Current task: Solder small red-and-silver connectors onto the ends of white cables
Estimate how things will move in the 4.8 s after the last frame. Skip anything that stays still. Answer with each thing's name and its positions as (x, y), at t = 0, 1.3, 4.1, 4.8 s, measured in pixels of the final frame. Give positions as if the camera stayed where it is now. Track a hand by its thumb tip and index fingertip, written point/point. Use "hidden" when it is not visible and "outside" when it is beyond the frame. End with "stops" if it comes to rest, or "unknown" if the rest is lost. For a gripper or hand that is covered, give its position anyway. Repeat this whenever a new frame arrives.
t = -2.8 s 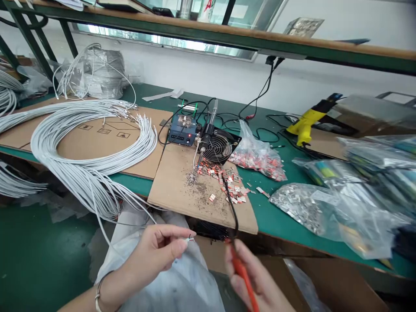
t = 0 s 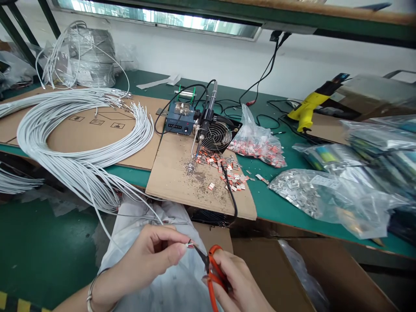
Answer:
red-handled scissors: (212, 269) (267, 263) (331, 232) (277, 194)
white cable: (183, 246) (186, 239) (197, 233) (185, 214)
left hand: (190, 244)/(198, 251) (184, 233)/(192, 242) (205, 233)/(198, 241) (192, 217)/(188, 220)
right hand: (214, 279)/(205, 265) (251, 257)/(249, 271) (314, 223)/(314, 218) (201, 211)/(199, 207)

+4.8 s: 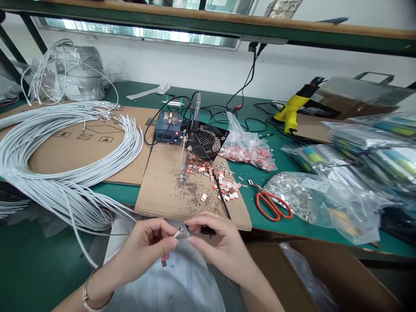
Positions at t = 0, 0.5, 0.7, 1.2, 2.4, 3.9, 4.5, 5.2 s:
white cable: (174, 237) (177, 240) (177, 238) (159, 226) (157, 194) (158, 191) (156, 194) (155, 194)
small red-and-silver connector: (204, 197) (204, 197) (204, 197) hidden (190, 174) stops
left hand: (181, 240)/(178, 242) (184, 241)/(179, 247) (186, 242)/(178, 245) (168, 213)/(168, 222) (185, 176)/(185, 179) stops
right hand: (191, 232)/(188, 227) (180, 234)/(183, 243) (187, 233)/(189, 237) (203, 196)/(207, 196) (188, 172)/(190, 175) stops

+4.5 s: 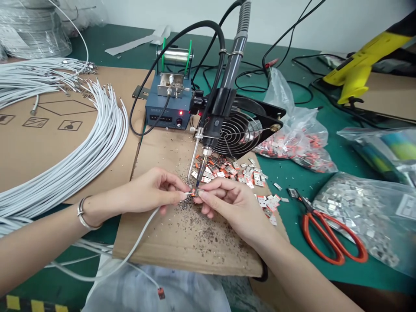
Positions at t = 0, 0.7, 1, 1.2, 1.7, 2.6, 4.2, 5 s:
white cable: (138, 239) (138, 237) (138, 238) (138, 237) (138, 237) (137, 239) (129, 250) (136, 240)
left hand: (189, 197)/(189, 201) (189, 196)/(189, 200) (189, 197)/(190, 202) (189, 197)/(190, 201) (189, 196)/(192, 201) (189, 198)/(190, 203) (191, 204)/(182, 206) (192, 195)/(187, 200)
right hand: (198, 194)/(199, 192) (199, 193)/(198, 192) (199, 194)/(198, 193) (199, 194)/(199, 193) (199, 195)/(200, 195) (199, 195)/(199, 195) (191, 202)/(193, 197) (199, 192)/(197, 191)

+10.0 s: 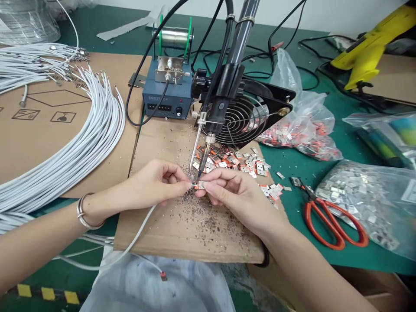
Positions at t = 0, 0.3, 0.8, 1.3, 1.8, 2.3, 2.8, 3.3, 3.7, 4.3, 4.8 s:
white cable: (137, 234) (138, 233) (137, 234) (137, 234) (137, 234) (138, 233) (138, 236) (137, 248) (137, 248) (136, 238) (135, 239)
small red-and-silver connector: (201, 185) (201, 185) (201, 185) (201, 185) (201, 185) (199, 185) (199, 188) (196, 208) (203, 204) (199, 189) (201, 186)
left hand: (195, 187)/(190, 192) (195, 186)/(188, 191) (195, 186)/(189, 191) (195, 186)/(189, 191) (195, 186)/(190, 192) (192, 188)/(188, 194) (194, 194)/(188, 197) (194, 208)/(187, 212) (196, 208)/(189, 211) (187, 191)/(183, 197) (188, 188)/(186, 193)
right hand: (202, 184)/(199, 182) (202, 184)/(200, 183) (202, 185)/(200, 183) (201, 185)/(199, 184) (202, 185)/(200, 184) (200, 184)/(198, 183) (201, 187)/(198, 188) (208, 206)/(195, 202) (204, 209)/(196, 200) (198, 192)/(199, 187) (202, 188)/(200, 184)

